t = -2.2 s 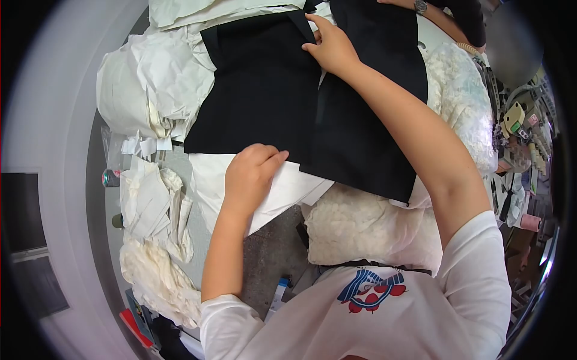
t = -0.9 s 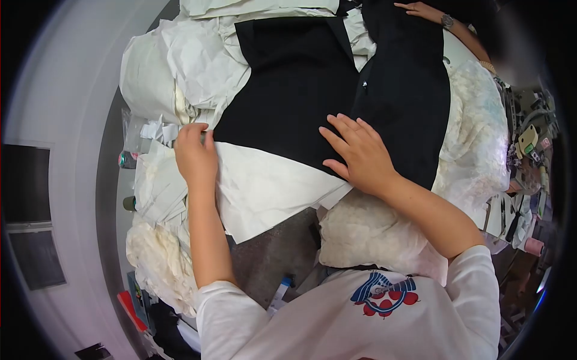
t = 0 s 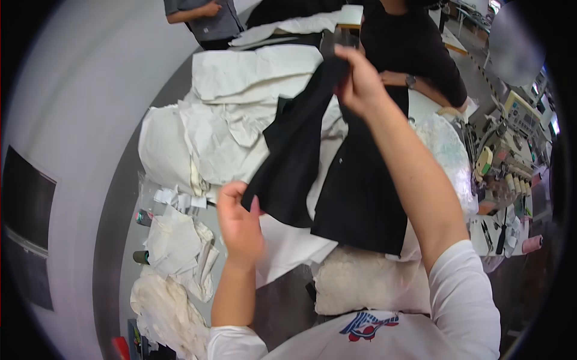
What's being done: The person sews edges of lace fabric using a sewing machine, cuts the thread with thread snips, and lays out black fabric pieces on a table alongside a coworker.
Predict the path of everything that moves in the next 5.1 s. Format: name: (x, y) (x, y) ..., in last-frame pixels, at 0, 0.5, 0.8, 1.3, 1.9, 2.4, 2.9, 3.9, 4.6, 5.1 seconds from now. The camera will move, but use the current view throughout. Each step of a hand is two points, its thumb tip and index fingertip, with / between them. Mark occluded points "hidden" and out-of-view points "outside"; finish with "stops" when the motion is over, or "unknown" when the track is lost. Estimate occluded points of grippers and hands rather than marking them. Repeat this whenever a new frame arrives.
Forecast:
black fabric panel: (290, 153) (284, 176) (285, 173) (284, 169) (288, 177) (288, 178) (287, 175) (292, 164) stops
left hand: (254, 198)/(244, 185) (236, 201)/(238, 199) (272, 213)/(262, 198) (310, 231)/(308, 226) (308, 235)/(308, 230) (251, 202)/(241, 189) (241, 196)/(240, 182) (331, 215)/(330, 188) (330, 232)/(329, 219) (381, 274)/(390, 266)
right hand: (334, 50)/(330, 55) (288, 136)/(290, 131) (332, 142)/(335, 135) (320, 143)/(328, 142) (328, 142)/(335, 141) (325, 175)/(329, 168) (314, 218)/(311, 192) (356, 170)/(343, 159) (495, 316)/(494, 309) unknown

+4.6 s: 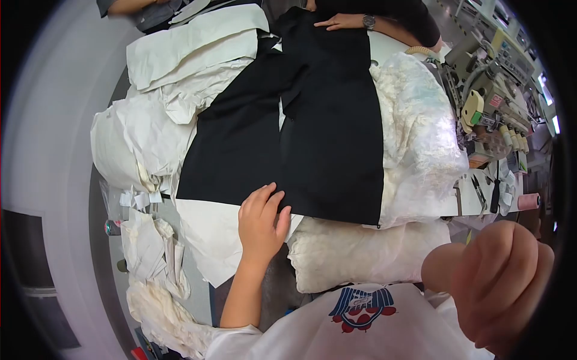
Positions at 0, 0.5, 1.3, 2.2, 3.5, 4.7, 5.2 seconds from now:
white lace fabric piece: (419, 139) (419, 139) (419, 139) (419, 139) (422, 156) (431, 164) (427, 165)
left hand: (287, 209)/(282, 195) (356, 249)/(366, 241) (376, 267)/(385, 261) (380, 262)/(387, 257) (404, 215)/(408, 184) (441, 226)/(449, 220) (438, 185)/(450, 176)

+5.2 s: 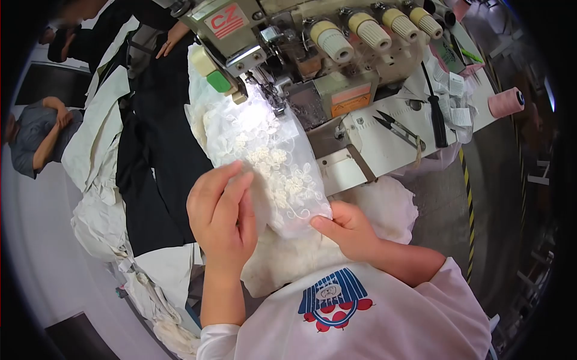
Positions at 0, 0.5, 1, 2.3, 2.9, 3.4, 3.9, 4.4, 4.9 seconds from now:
white lace fabric piece: (261, 153) (246, 124) (229, 103) (231, 92) (223, 74) (191, 65) (186, 61) (198, 84) (179, 67)
left hand: (248, 191)/(251, 176) (245, 167)/(250, 145) (278, 175)/(282, 140) (272, 169)/(282, 133) (263, 139)/(261, 109) (268, 163)/(275, 137) (262, 156)/(273, 134) (273, 172)/(279, 145) (274, 173)/(279, 143)
right hand: (310, 221)/(296, 216) (280, 227)/(268, 225) (291, 227)/(281, 225) (289, 202)/(279, 203) (287, 173)/(279, 181) (284, 161)/(286, 179) (283, 148)/(283, 173) (279, 170)/(280, 171) (294, 169)/(289, 138)

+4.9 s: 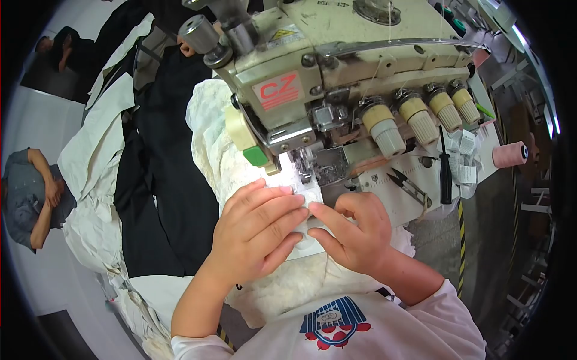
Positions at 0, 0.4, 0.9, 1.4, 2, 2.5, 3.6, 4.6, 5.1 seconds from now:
white lace fabric piece: (230, 166) (218, 156) (213, 148) (208, 146) (215, 146) (207, 169) (210, 175) (195, 242) (178, 241)
black thread snips: (409, 187) (409, 187) (409, 187) (409, 187) (411, 191) (320, 202) (327, 200) (397, 195) (398, 197)
left hand: (294, 235)/(305, 212) (291, 224)/(301, 195) (282, 213)/(292, 186) (263, 189)/(266, 171) (250, 189)/(246, 145) (262, 227)/(235, 185) (278, 234)/(246, 209) (148, 287)/(150, 266) (123, 287)/(125, 267)
right hand: (313, 231)/(314, 206) (314, 218)/(314, 187) (302, 236)/(297, 202) (315, 248)/(310, 224) (418, 201)/(420, 187) (326, 221)/(339, 208) (319, 217)/(339, 201) (408, 207)/(416, 189) (340, 267)/(334, 254)

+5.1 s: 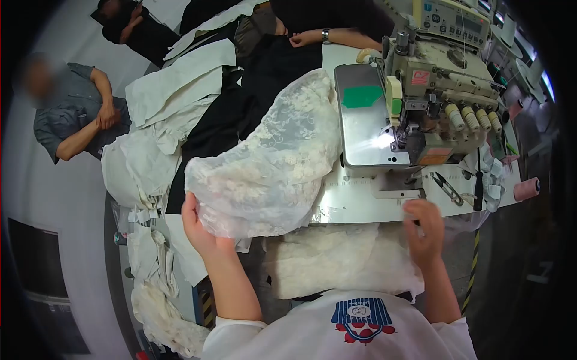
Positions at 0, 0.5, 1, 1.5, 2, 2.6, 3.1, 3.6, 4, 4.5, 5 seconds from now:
white lace fabric piece: (275, 171) (350, 177) (349, 172) (302, 175) (310, 177) stops
left hand: (191, 196)/(205, 176) (337, 273)/(345, 267) (348, 275)/(357, 268) (236, 187)/(239, 177) (391, 276)/(399, 256) (388, 273)/(396, 253) (394, 298)/(405, 282) (383, 297)/(395, 268) (388, 298)/(403, 288) (382, 256)/(396, 267) (348, 281)/(361, 271)
right hand: (408, 223)/(406, 210) (366, 238)/(359, 223) (372, 235)/(365, 222) (409, 218)/(394, 220) (351, 258)/(346, 232) (363, 236)/(389, 192) (356, 244)/(374, 201) (335, 304)/(328, 294) (346, 316)/(332, 314) (347, 299)/(334, 292) (334, 280)/(340, 267)

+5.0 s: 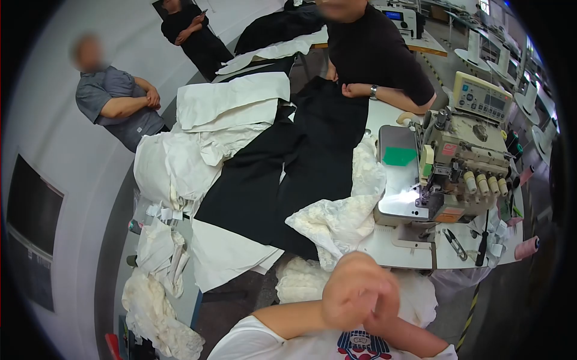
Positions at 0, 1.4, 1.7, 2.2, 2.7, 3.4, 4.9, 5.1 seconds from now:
left hand: (376, 295)/(389, 286) outside/(422, 358) (406, 345)/(417, 336) outside/(429, 359) (402, 355)/(407, 347) outside/(414, 351) outside/(425, 357) outside
right hand: (351, 305)/(359, 293) (376, 291)/(365, 298) (373, 288)/(361, 297) (363, 285)/(348, 296) (362, 284)/(345, 296) (347, 286)/(327, 300) (340, 296)/(317, 309) (343, 297)/(318, 307)

